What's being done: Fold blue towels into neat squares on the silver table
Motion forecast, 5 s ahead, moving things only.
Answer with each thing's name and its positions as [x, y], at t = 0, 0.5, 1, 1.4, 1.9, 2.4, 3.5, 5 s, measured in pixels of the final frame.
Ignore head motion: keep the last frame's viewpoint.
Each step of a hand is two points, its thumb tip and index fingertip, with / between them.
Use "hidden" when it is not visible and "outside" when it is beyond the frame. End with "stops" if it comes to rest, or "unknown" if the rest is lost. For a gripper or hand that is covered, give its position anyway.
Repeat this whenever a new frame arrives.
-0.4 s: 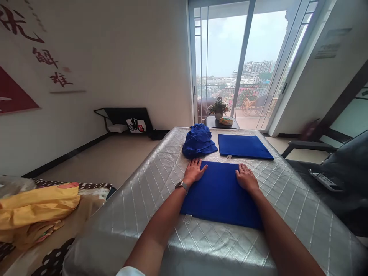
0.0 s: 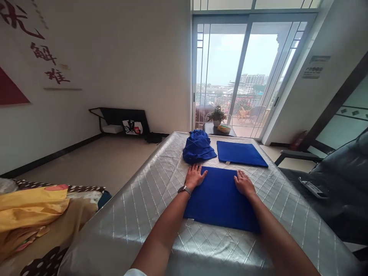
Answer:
blue towel: [220, 195] [220, 195] [220, 195] [220, 195] [220, 195] [217, 195] [217, 195] [239, 187]
left hand: [207, 171]/[201, 165] [207, 170]/[201, 165] [207, 171]/[201, 165] [206, 171]/[200, 165] [196, 166]/[195, 166] [192, 167]/[192, 167] [191, 167]/[193, 165] [196, 146]/[193, 139]
right hand: [235, 177]/[238, 171] [235, 176]/[238, 170] [235, 176]/[238, 170] [234, 176]/[238, 170] [234, 176]/[237, 171] [235, 177]/[237, 170] [242, 170]/[242, 170] [319, 159]/[318, 155]

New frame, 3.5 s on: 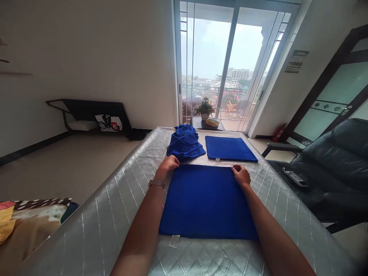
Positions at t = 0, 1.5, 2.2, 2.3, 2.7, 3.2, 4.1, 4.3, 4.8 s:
blue towel: [207, 199] [238, 208] [214, 202] stops
left hand: [178, 167]/[180, 165] [175, 148]/[171, 137] [183, 168]/[185, 166] [182, 168]/[184, 165] [183, 167]/[184, 164] [181, 166]/[184, 165] [204, 166]/[205, 165] [236, 183]/[234, 174] [193, 174]/[186, 166]
right hand: [232, 166]/[233, 167] [329, 156]/[325, 151] [237, 168]/[235, 167] [237, 168]/[234, 166] [237, 167]/[235, 166] [235, 171]/[232, 165] [228, 176]/[229, 169] stops

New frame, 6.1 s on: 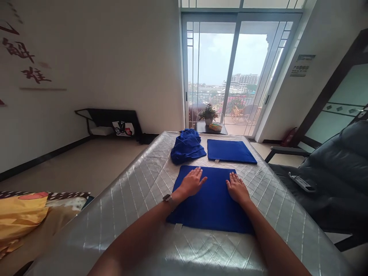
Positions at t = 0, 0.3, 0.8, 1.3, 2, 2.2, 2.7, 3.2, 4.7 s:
left hand: [207, 178]/[203, 170] [230, 184]/[226, 175] [191, 179]/[184, 171] [191, 180]/[184, 171] [236, 189]/[233, 180] [221, 188]/[217, 178] [189, 204]/[186, 188] [235, 216]/[232, 197] [193, 225]/[194, 202]
right hand: [227, 181]/[230, 174] [228, 182]/[230, 174] [228, 181]/[230, 174] [229, 191]/[232, 182] [233, 196]/[231, 185] [230, 194]/[232, 184] [231, 196]/[231, 186] [232, 215]/[232, 202] [229, 193]/[233, 184]

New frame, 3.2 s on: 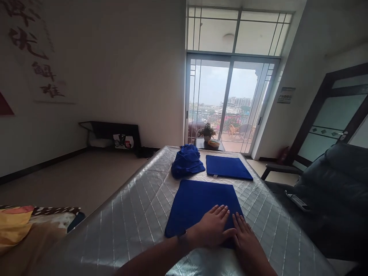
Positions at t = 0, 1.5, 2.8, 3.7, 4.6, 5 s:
left hand: [233, 230]/[230, 211] [192, 241]/[194, 216] [191, 207]/[187, 194] [185, 209]/[180, 196] [231, 203]/[227, 193] [201, 195]/[195, 186]
right hand: [231, 231]/[230, 217] [227, 209]/[230, 199] [228, 210]/[230, 200] [226, 198]/[228, 190] stops

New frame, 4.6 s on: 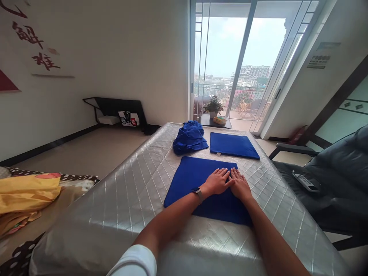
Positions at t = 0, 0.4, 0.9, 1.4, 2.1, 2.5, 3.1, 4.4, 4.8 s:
left hand: [233, 181]/[230, 172] [202, 172]/[197, 163] [193, 170]/[187, 162] [192, 170]/[188, 162] [233, 171]/[228, 164] [213, 166]/[208, 159] [197, 163]/[190, 157] [209, 173]/[205, 165] [195, 172]/[189, 164]
right hand: [229, 177]/[231, 169] [229, 177]/[232, 169] [230, 175]/[232, 168] [227, 169]/[232, 164] [229, 171]/[231, 164] [228, 169]/[231, 163] [230, 171]/[233, 162] [230, 176]/[232, 169] [231, 176]/[232, 169]

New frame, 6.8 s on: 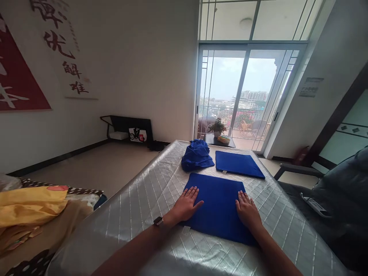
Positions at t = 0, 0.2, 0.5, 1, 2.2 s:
left hand: [202, 202]/[200, 190] [203, 202]/[200, 190] [203, 200]/[200, 188] [243, 227]/[243, 208] [197, 224]/[198, 206]
right hand: [237, 202]/[238, 192] [238, 208]/[238, 198] [234, 224]/[239, 210] [238, 223]/[238, 210] [235, 211]/[240, 200]

